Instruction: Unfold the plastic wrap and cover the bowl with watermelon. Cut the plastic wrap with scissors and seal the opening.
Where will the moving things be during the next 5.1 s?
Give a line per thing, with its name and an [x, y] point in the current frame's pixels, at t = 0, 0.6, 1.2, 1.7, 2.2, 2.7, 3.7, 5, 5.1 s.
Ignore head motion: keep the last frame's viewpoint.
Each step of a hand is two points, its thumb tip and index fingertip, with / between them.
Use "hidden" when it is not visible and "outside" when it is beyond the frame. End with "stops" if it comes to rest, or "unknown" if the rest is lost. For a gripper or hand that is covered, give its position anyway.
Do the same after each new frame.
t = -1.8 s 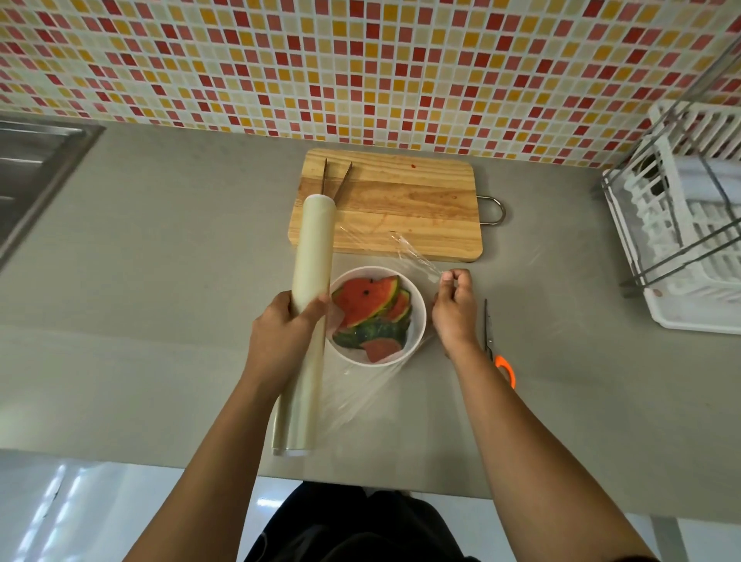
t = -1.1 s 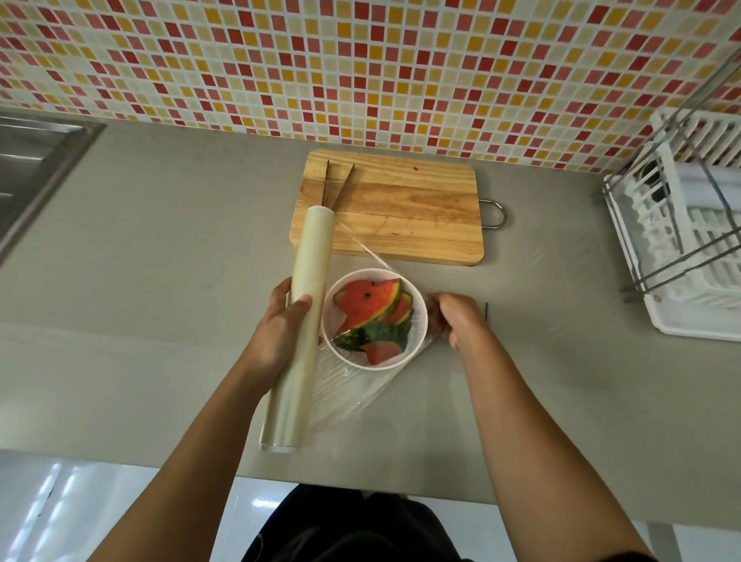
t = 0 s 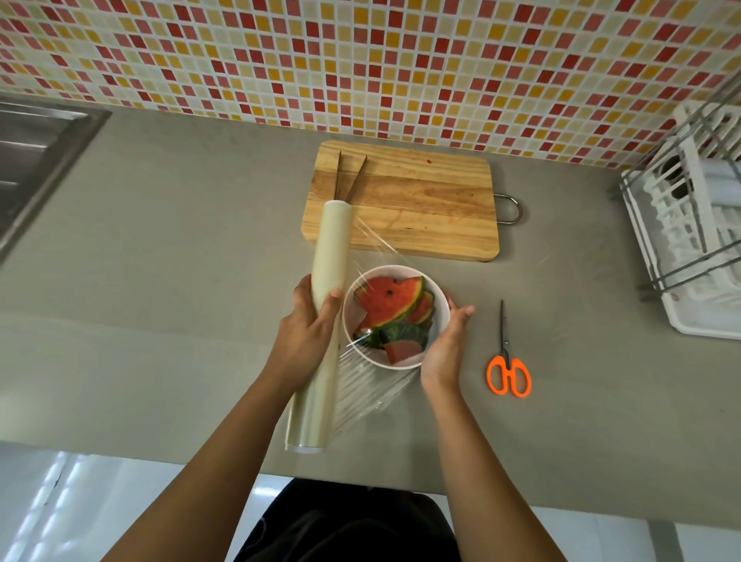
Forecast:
plastic wrap roll: [323, 323] [325, 313] [323, 317] [323, 290] [322, 292] [319, 285] stops
white bowl of watermelon slices: [396, 317] [397, 308] [397, 306] [400, 284] stops
orange-handled scissors: [506, 356] [506, 356] [506, 356] [506, 356] [506, 356] [506, 356] [498, 351] [352, 391] [348, 430]
left hand: [335, 289]/[321, 272] [349, 299]/[315, 298] [343, 313]/[318, 312] [342, 316]/[323, 309] [334, 341]/[313, 325] [323, 333]/[306, 341] [314, 332]/[306, 351] stops
right hand: [465, 303]/[432, 290] [453, 298]/[433, 295] [457, 290]/[439, 292] [459, 270]/[437, 278] [462, 270]/[439, 281] [460, 270]/[438, 280] [500, 340]/[515, 324] [338, 399]/[344, 394] [334, 434]/[342, 429]

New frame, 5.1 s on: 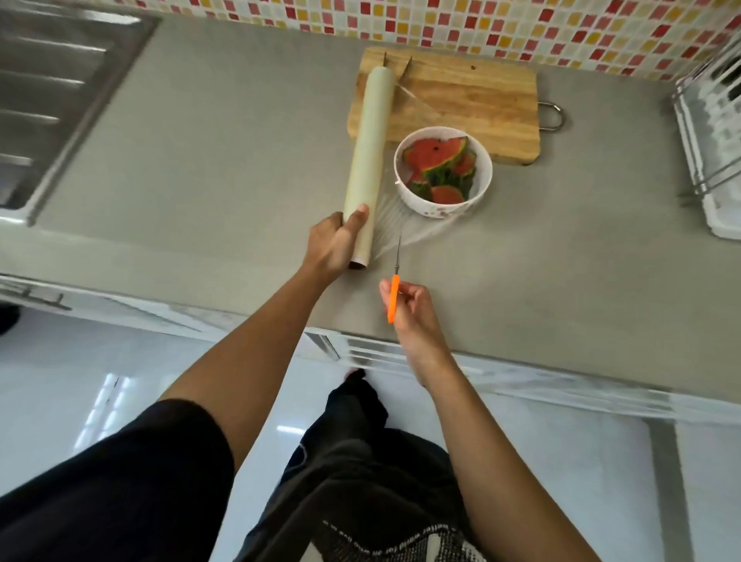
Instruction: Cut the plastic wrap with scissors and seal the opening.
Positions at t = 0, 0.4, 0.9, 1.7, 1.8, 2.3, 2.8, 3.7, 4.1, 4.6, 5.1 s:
plastic wrap roll: [367, 166] [367, 166] [366, 168] [366, 167] [365, 163] [365, 166] [365, 174] [351, 184] [346, 183] [342, 184] [346, 177]
orange-handled scissors: [395, 282] [383, 322] [371, 286] [369, 267] [369, 257] [374, 233] [379, 209] [372, 195] [369, 175] [368, 166] [373, 162]
left hand: [360, 204]/[356, 232] [363, 207]/[359, 232] [361, 203]/[358, 233] [357, 201]/[354, 235] [357, 200]/[356, 234] [357, 202]/[354, 235] [353, 208]/[354, 236] [338, 219]/[333, 251] [328, 216]/[326, 248] [321, 220]/[327, 210] [318, 149]/[333, 168]
right hand: [382, 284]/[387, 288] [369, 320]/[375, 336] [357, 286]/[365, 312] [354, 266]/[357, 284] [356, 256]/[359, 275] [364, 233]/[367, 251] [366, 210]/[358, 228] [359, 198]/[355, 220] [352, 167]/[345, 201] [352, 167]/[347, 180] [361, 162]/[356, 176]

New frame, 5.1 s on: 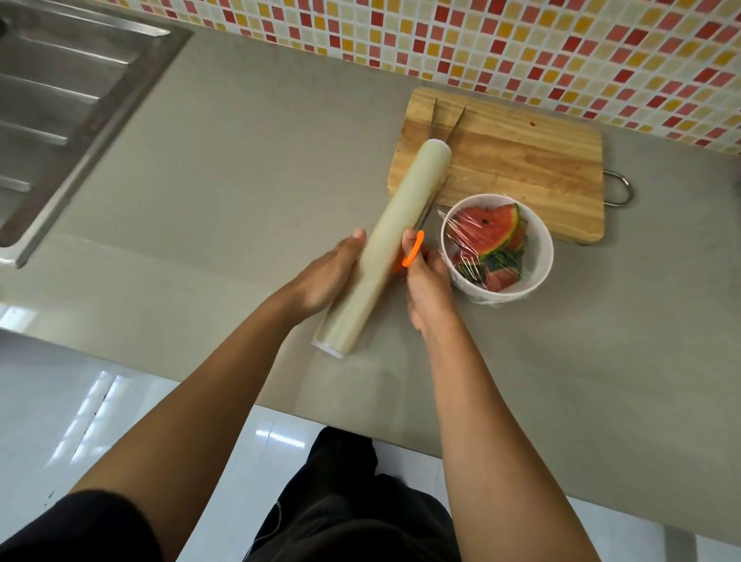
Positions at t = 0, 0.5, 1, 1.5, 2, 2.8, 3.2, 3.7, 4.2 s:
plastic wrap roll: [384, 246] [377, 250] [355, 252] [317, 261] [296, 238] stops
white bowl of watermelon slices: [497, 247] [497, 247] [497, 247] [497, 247] [497, 247] [497, 247] [484, 252] [484, 261] [481, 264]
orange-handled scissors: [418, 232] [416, 234] [411, 219] [396, 217] [354, 271] [356, 264] stops
left hand: [360, 221]/[371, 234] [394, 201]/[397, 223] [373, 206]/[380, 229] [330, 210]/[343, 232] [306, 189]/[296, 222] [284, 173]/[264, 165] [413, 229]/[439, 264] [430, 200]/[453, 238] [419, 206]/[434, 225]
right hand: [404, 231]/[396, 244] [403, 232]/[397, 238] [398, 210]/[393, 228] [380, 211]/[381, 228] [344, 277]/[369, 269] [599, 203]/[583, 214] [576, 239]/[532, 249] [565, 208]/[518, 238] [522, 207]/[515, 219]

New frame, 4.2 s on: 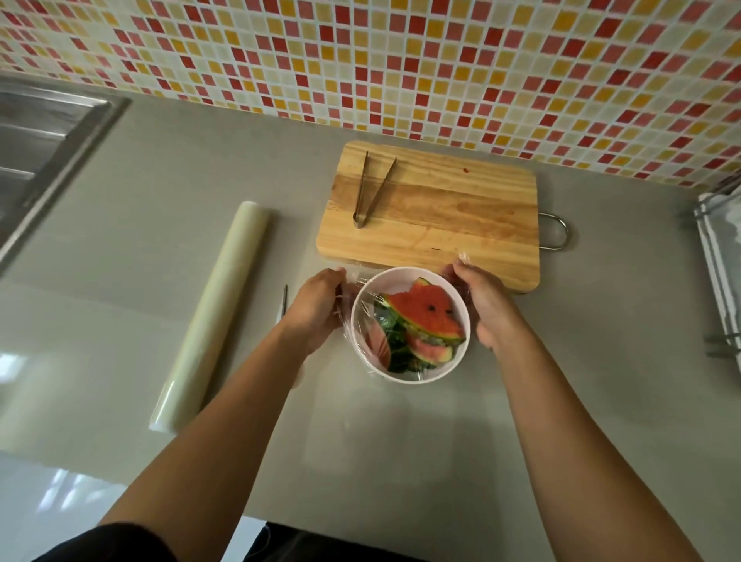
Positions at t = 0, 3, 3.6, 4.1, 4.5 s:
left hand: [343, 268]/[359, 288] [373, 289]/[381, 289] [317, 256]/[338, 288] [333, 268]/[378, 293] [355, 272]/[375, 292]
right hand: [450, 262]/[440, 278] [491, 281]/[430, 286] [498, 273]/[453, 281] [512, 300]/[448, 287] [482, 262]/[416, 272]

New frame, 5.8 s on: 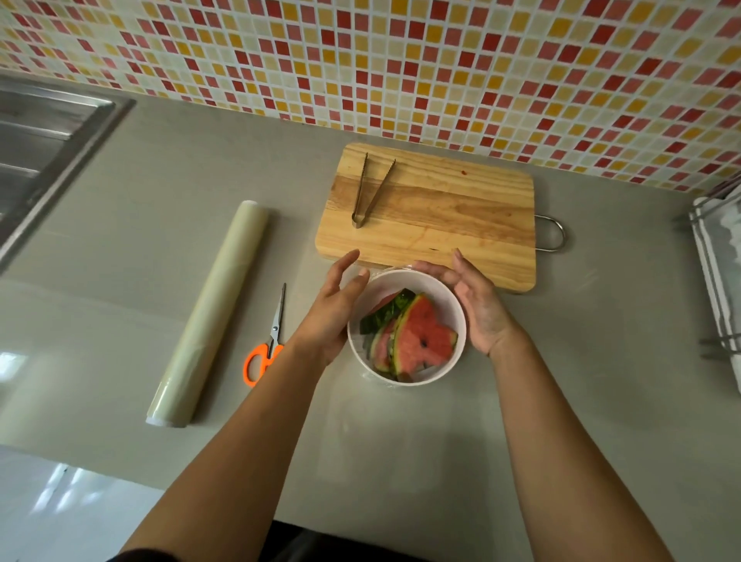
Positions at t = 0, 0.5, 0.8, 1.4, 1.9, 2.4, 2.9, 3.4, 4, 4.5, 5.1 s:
white bowl of watermelon slices: [406, 327] [409, 325] [409, 325] [408, 326] [408, 327] [410, 326] [409, 327] [408, 329] [409, 329] [418, 346] [405, 327]
left hand: [368, 269]/[370, 258] [363, 251]/[393, 275] [369, 252]/[384, 295] [333, 257]/[354, 253] [348, 270]/[383, 282] [357, 263]/[384, 281] [363, 259]/[371, 295] [375, 254]/[412, 285] [312, 316]/[362, 304] [339, 326]/[361, 301] [351, 260]/[397, 276]
right hand: [447, 253]/[409, 270] [464, 252]/[414, 264] [477, 250]/[428, 258] [501, 263]/[453, 262] [479, 270]/[436, 279] [464, 242]/[417, 257] [456, 244]/[427, 296] [468, 257]/[434, 267] [495, 274]/[436, 271] [497, 319]/[461, 299] [474, 292]/[442, 280]

